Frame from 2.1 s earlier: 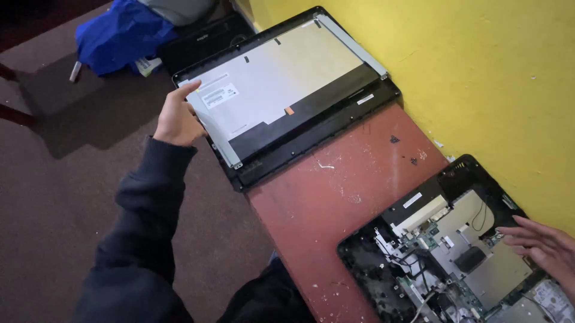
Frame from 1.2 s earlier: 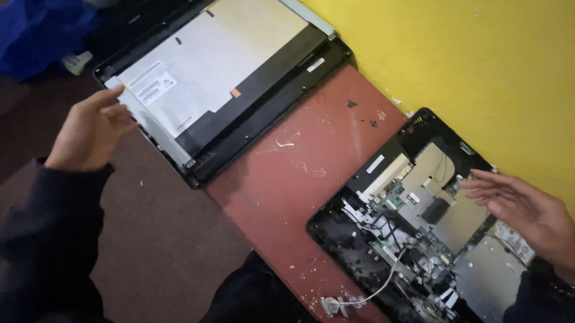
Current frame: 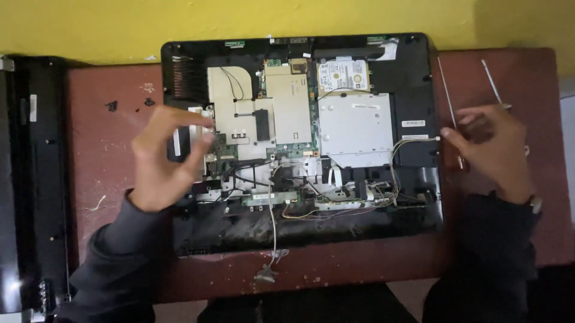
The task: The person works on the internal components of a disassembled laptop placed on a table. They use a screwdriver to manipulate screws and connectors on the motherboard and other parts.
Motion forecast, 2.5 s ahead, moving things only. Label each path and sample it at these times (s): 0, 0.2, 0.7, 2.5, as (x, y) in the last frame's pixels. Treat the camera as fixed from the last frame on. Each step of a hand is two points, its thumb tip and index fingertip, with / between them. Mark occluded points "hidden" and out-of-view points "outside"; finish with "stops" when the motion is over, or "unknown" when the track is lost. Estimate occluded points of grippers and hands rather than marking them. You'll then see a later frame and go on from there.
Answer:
white display cable with connector: (275, 244) (275, 244) (254, 232) (249, 217)
thin multicolored wire bundle: (394, 184) (394, 184) (394, 184) (323, 271)
left hand: (208, 130)/(207, 127) (252, 177)/(282, 176) (268, 219)/(264, 209) (307, 257)/(315, 251)
right hand: (444, 133)/(456, 116) (451, 130)/(463, 111) (454, 120)/(465, 102) unknown

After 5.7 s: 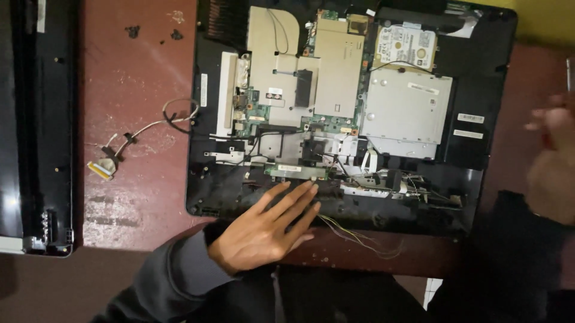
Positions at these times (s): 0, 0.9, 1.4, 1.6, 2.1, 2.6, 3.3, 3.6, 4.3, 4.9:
orange-handled screwdriver: (557, 117) (511, 108) (493, 142) (486, 155) (467, 191) (401, 157) (402, 196) (407, 202) (388, 200) (388, 202)
left hand: (311, 235)/(321, 204) (313, 242)/(323, 209) (223, 142)/(182, 93) (182, 147)/(176, 132) (312, 174)/(330, 160) (329, 172)/(336, 172) (302, 155)/(338, 164) (305, 160)/(336, 163) (303, 168)/(333, 168) (301, 168)/(333, 168)
right hand: (555, 111)/(565, 102) (501, 107)/(527, 93) unknown

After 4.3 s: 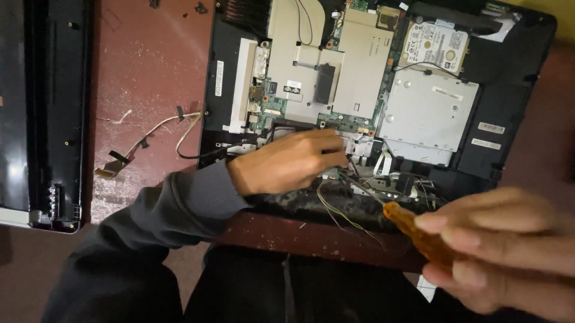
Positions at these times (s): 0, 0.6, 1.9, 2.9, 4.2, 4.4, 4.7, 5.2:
orange-handled screwdriver: (415, 229) (415, 233) (420, 242) (415, 234) (408, 231) (406, 235) (405, 220) (423, 222)
left hand: (312, 165)/(343, 169) (311, 165)/(344, 168) (394, 254)/(439, 243) (397, 237)/(454, 228) (340, 249)/(371, 153) (322, 235)/(330, 160) (327, 234)/(335, 160) (396, 260)/(503, 189)
right hand: (425, 260)/(444, 268) (423, 284)/(459, 278) (427, 287)/(449, 275) (437, 267)/(457, 264) (406, 278)/(421, 252) (407, 281)/(419, 262) (438, 259)/(422, 204) (424, 236)/(453, 222)

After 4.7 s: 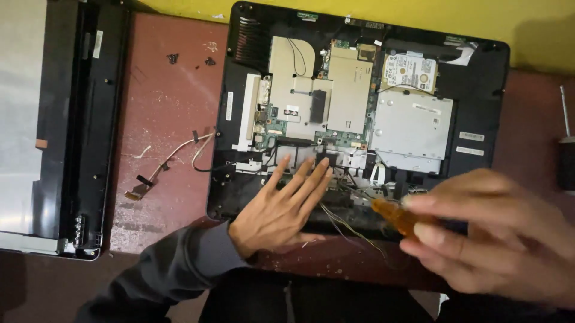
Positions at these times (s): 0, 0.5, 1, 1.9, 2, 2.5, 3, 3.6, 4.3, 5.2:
orange-handled screwdriver: (394, 215) (404, 209) (393, 212) (397, 210) (398, 209) (398, 207) (399, 212) stops
left hand: (329, 245)/(331, 173) (385, 244)/(438, 150) (387, 222)/(419, 186) (397, 225)/(416, 207) (403, 228)/(413, 209) (384, 229)/(414, 212) (398, 236)/(405, 215) (390, 225)/(434, 205) (390, 241)/(408, 214) (392, 239)/(419, 210)
right hand: (429, 252)/(405, 197) (408, 223)/(427, 202) (424, 251)/(419, 226) (402, 220)/(420, 225) (411, 230)/(422, 225) (407, 245)/(417, 228) (410, 232)/(430, 220) (413, 245)/(422, 232) (413, 241)/(429, 229) (420, 249)/(412, 228)

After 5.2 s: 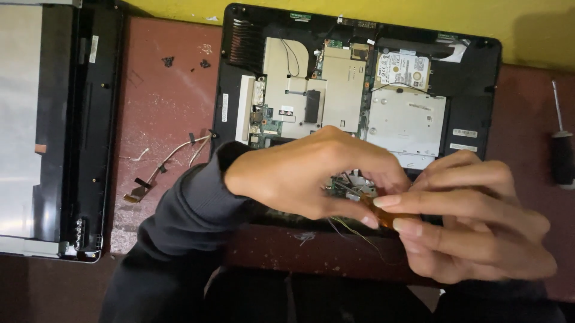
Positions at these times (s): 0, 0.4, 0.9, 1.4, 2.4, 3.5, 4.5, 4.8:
orange-handled screwdriver: (386, 211) (389, 214) (385, 209) (380, 201) (379, 189) (381, 196) stops
left hand: (378, 234)/(404, 204) (376, 228)/(399, 212) (371, 218)/(391, 207) (377, 215)/(402, 202) (369, 206)/(397, 186) (372, 212)/(400, 195) (377, 214)/(411, 186) (378, 212)/(390, 198)
right hand: (405, 243)/(397, 223) (386, 236)/(405, 226) (386, 236)/(407, 220) (407, 226)/(400, 206) (393, 202)/(400, 186) (394, 214)/(401, 197) (390, 211)/(408, 201) (407, 210)/(408, 203)

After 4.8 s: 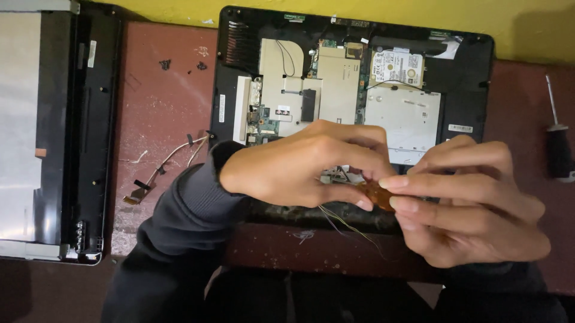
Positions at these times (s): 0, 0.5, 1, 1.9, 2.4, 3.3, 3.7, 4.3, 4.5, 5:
left hand: (372, 209)/(383, 196) (377, 217)/(399, 188) (378, 217)/(379, 195) (364, 219)/(383, 207) (374, 222)/(374, 191) (372, 220)/(368, 199) (361, 230)/(381, 195) (364, 226)/(376, 199) (360, 215)/(374, 199) (367, 221)/(370, 190)
right hand: (399, 207)/(400, 200) (402, 210)/(408, 193) (397, 216)/(412, 200) (369, 227)/(399, 212) (382, 231)/(394, 211) (389, 217)/(393, 199) (363, 209)/(385, 211) (379, 225)/(394, 212) (387, 222)/(387, 214) (386, 226)/(389, 214)

